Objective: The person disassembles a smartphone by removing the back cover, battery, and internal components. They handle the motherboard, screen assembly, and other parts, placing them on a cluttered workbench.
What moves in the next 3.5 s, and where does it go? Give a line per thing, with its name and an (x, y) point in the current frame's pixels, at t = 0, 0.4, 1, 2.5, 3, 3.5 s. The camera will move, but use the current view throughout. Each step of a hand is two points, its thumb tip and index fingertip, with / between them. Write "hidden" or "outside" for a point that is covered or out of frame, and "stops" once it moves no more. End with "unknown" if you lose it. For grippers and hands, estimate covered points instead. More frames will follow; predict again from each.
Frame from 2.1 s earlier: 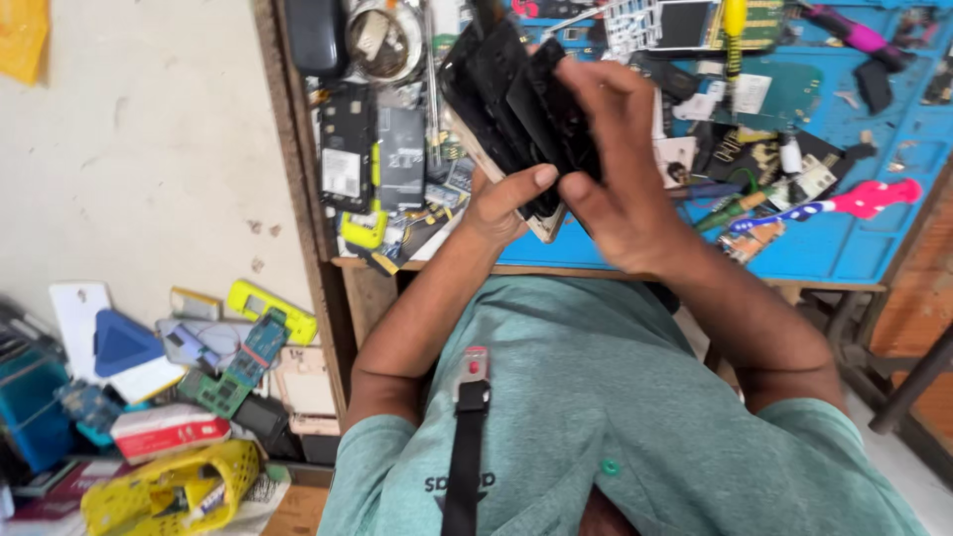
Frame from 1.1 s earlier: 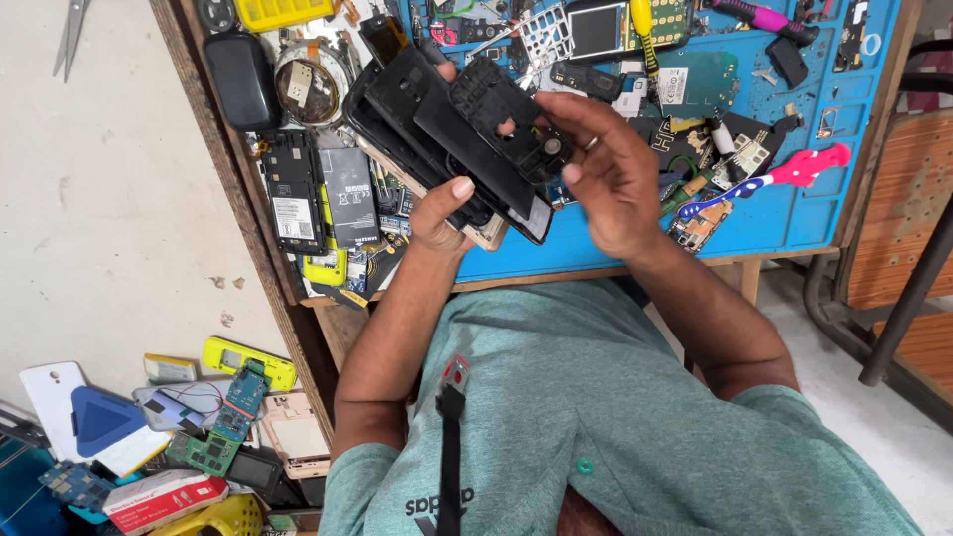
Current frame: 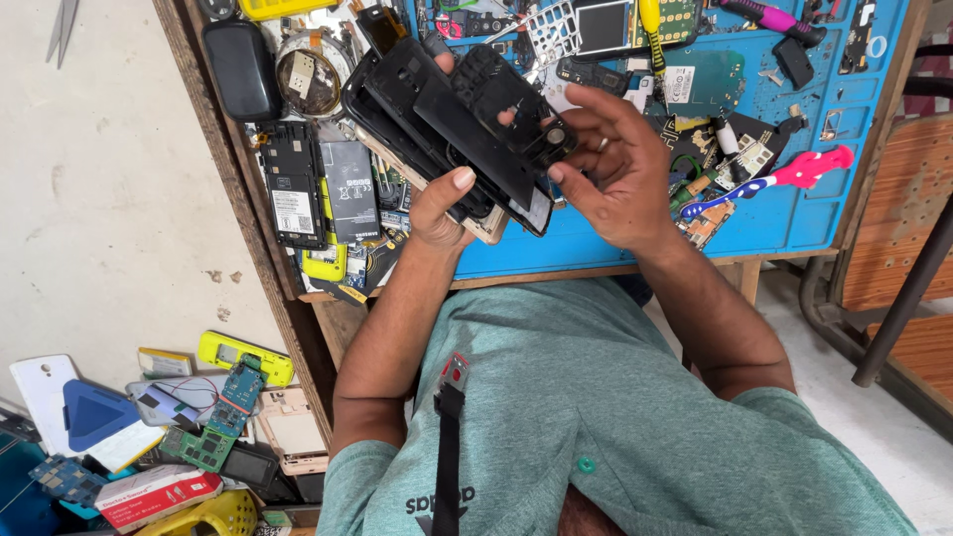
stack of phone covers and frames: (439, 134) (417, 143) (469, 117) (96, 296) (472, 150) (765, 85)
small black phone housing: (512, 107) (491, 142) (490, 148) (584, 178) (536, 188) (536, 188)
left hand: (469, 173)/(485, 115) (464, 176)/(450, 67) (462, 181)/(462, 66) (173, 319)/(101, 221) (505, 173)/(491, 102) (666, 109)/(688, 77)
right hand: (552, 162)/(575, 87) (544, 197)/(534, 201) (537, 209)/(540, 210) (642, 120)/(655, 104) (603, 143)/(625, 122) (830, 112)/(852, 100)

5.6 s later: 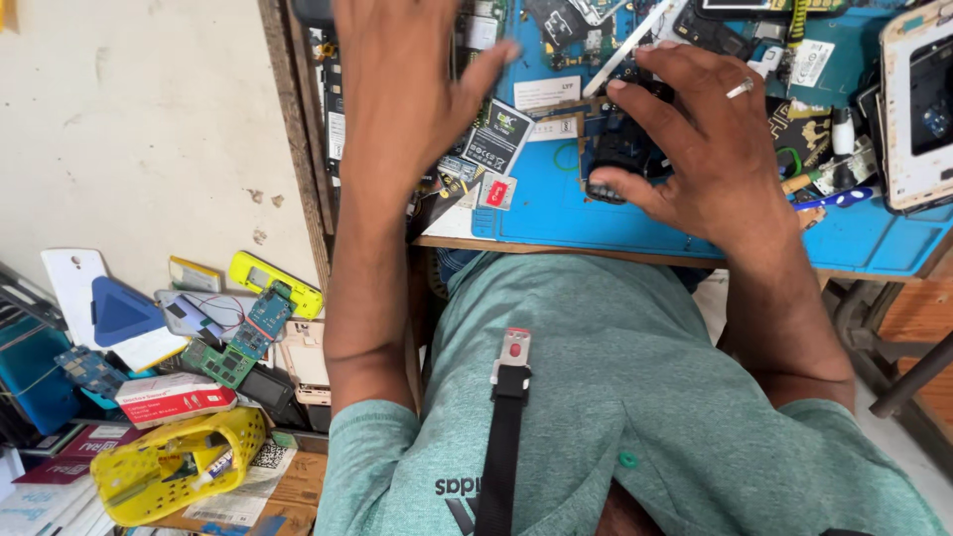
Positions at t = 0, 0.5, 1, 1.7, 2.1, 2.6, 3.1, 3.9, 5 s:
green circuit board: (479, 33) (479, 33) (597, 103) (635, 159) (494, 155) (471, 130) (599, 123) (595, 118) (630, 160)
small LCD screen: (682, 113) (682, 113) (682, 113) (682, 113) (682, 113) (682, 113) (690, 118) (706, 128) (628, 138)
right hand: (595, 183)/(623, 96) (600, 166)/(625, 101) (639, 154)/(699, 56) (666, 182)/(686, 164) (721, 112)/(740, 86) (741, 103)/(775, 64) (674, 176)/(729, 110) (716, 136)/(740, 128) (636, 165)/(653, 146)

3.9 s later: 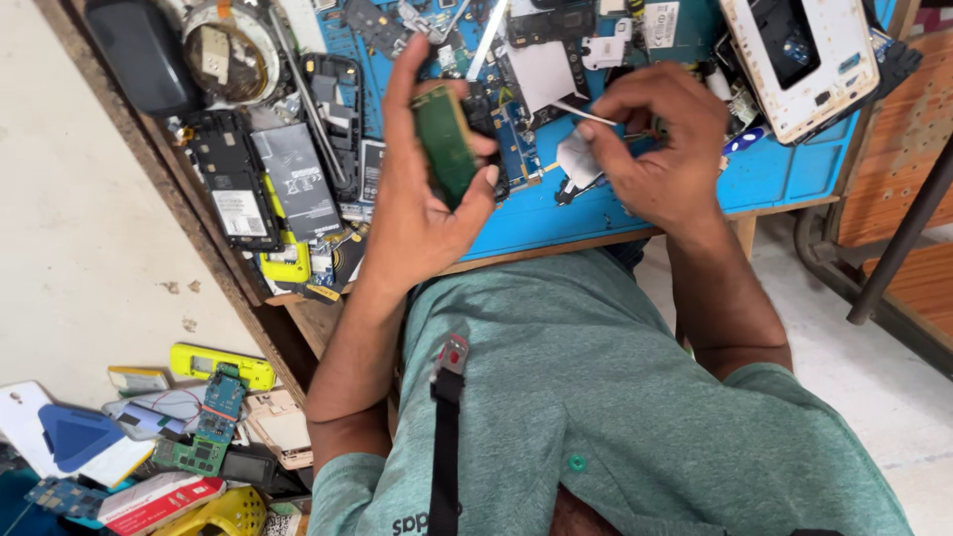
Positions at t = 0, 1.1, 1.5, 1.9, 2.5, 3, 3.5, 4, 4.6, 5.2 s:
green circuit board: (448, 146) (511, 168) (493, 188) (409, 161) (358, 157) (373, 152) (381, 155) (386, 154) (394, 147) (391, 146)
small LCD screen: (584, 113) (507, 146) (491, 165) (395, 139) (335, 135) (347, 128) (355, 133) (360, 131) (368, 121) (365, 121)
silver metal plate with round speaker: (581, 158) (581, 158) (581, 158) (581, 158) (581, 158) (647, 127) (820, 107) (738, 114) (642, 103) (642, 103)
left hand: (488, 171)/(416, 51) (497, 184)/(494, 79) (483, 197)/(466, 92) (409, 169)/(360, 74) (350, 148)/(281, 81) (363, 142)/(322, 85) (369, 144)/(338, 93) (373, 139)/(347, 92) (380, 131)/(357, 89) (379, 131)/(355, 89)
right hand: (587, 123)/(603, 111) (517, 171)/(522, 153) (507, 176)/(512, 134) unknown

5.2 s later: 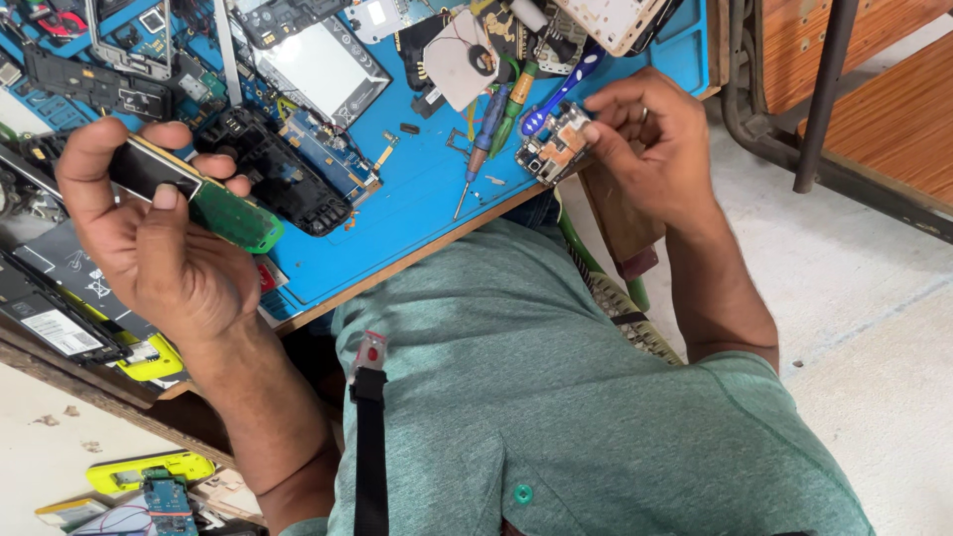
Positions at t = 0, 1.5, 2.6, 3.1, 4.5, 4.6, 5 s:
green circuit board: (198, 194) (265, 220) (257, 229) (263, 243) (269, 235) (221, 256) (118, 263)
small LCD screen: (153, 171) (252, 212) (241, 215) (243, 229) hidden hidden (76, 249)
motherboard with copper shielding: (558, 144) (335, 149) (333, 161) (330, 140) (10, 297) stops
left hand: (171, 183)/(115, 140) (285, 194)/(282, 162) (277, 205)/(276, 171) (275, 212)/(281, 180) (270, 232)/(225, 178) (228, 241)/(158, 193) (111, 253)/outside
right hand: (580, 133)/(593, 105) (372, 148)/(370, 98) (366, 178)/(383, 190) (366, 154)/(376, 161) (295, 49)/outside (330, 68)/(320, 5) (386, 232)/(260, 146)

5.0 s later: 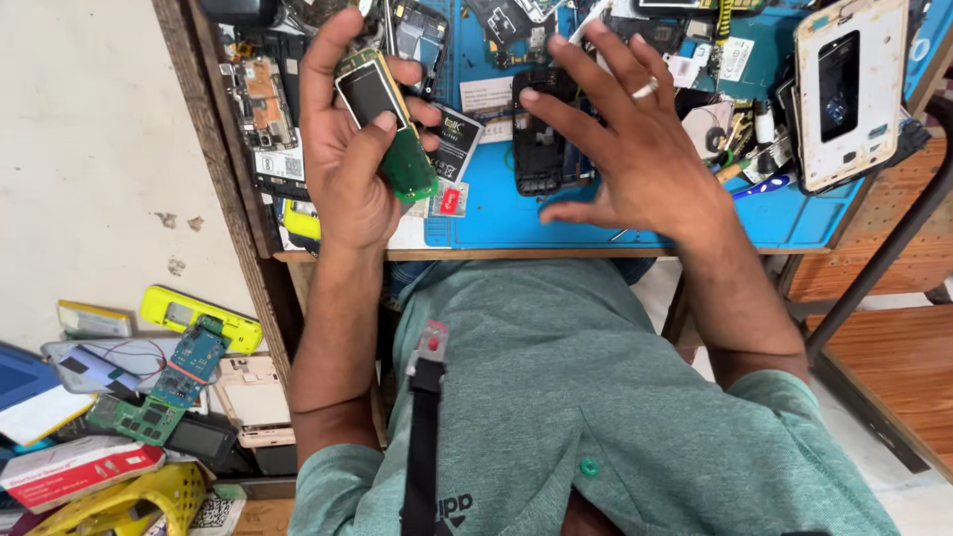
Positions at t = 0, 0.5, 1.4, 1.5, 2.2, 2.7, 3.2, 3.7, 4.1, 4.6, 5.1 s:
small black phone housing: (542, 134) (732, 94) (777, 112) (760, 112) (598, 161) (586, 170) (581, 166) (592, 157) (601, 174) (613, 179) (597, 180)
green circuit board: (387, 127) (344, 119) (372, 108) (396, 117) (504, 184) (504, 183) (516, 182) (526, 169) (546, 178) (571, 177) (584, 179)
small LCD screen: (371, 100) (318, 92) (351, 74) (378, 84) (503, 164) (503, 163) (516, 164) (518, 160) (543, 157) (570, 152) (581, 156)
left hand: (392, 116)/(349, 29) (346, 103)/(257, 13) (378, 94)/outside (401, 101)/outside (507, 170)/(515, 126) (510, 170)/(520, 117) (519, 170)/(526, 120) (522, 172)/(515, 123) (540, 173)/(532, 119) (567, 168)/(562, 115) (581, 168)/(572, 98)
right hand: (551, 220)/(534, 106) (676, 157)/(789, 24) (701, 175)/(825, 64) (681, 181)/(797, 69) (571, 235)/(607, 129) (560, 240)/(594, 136) (555, 236)/(591, 128) (564, 230)/(597, 123) (569, 233)/(617, 117) (570, 240)/(642, 134) (565, 243)/(639, 137)

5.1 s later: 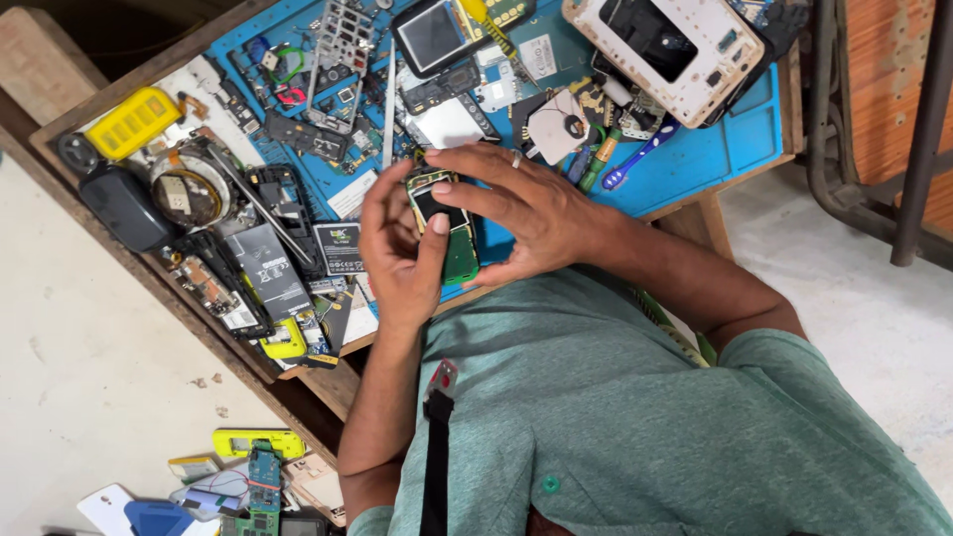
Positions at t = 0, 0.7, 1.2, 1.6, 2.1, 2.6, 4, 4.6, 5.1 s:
small black phone housing: (454, 223) hidden hidden hidden hidden hidden (441, 218) (438, 230) (449, 196)
green circuit board: (444, 228) (445, 212) (447, 210) (447, 211) (450, 192) (441, 183) (460, 212) (456, 220) (457, 205)
small LCD screen: (438, 207) (442, 190) (448, 189) (446, 185) (454, 174) (442, 165) (461, 196) (465, 203) (461, 195)
left hand: (442, 217)/(404, 166) (450, 203)/(414, 153) (457, 208)/(417, 151) (452, 210)/(418, 147) (455, 213)/(412, 145) (444, 207)/(398, 143) (457, 225)/(430, 171) (454, 229)/(444, 189) (456, 229)/(435, 187)
right hand: (469, 280)/(439, 189) (474, 268)/(433, 156) (475, 273)/(437, 156) (477, 280)/(439, 157) (478, 269)/(441, 143) (480, 214)/(465, 118) (463, 166)/(442, 127) (464, 175)/(460, 162) (469, 189)/(456, 169)

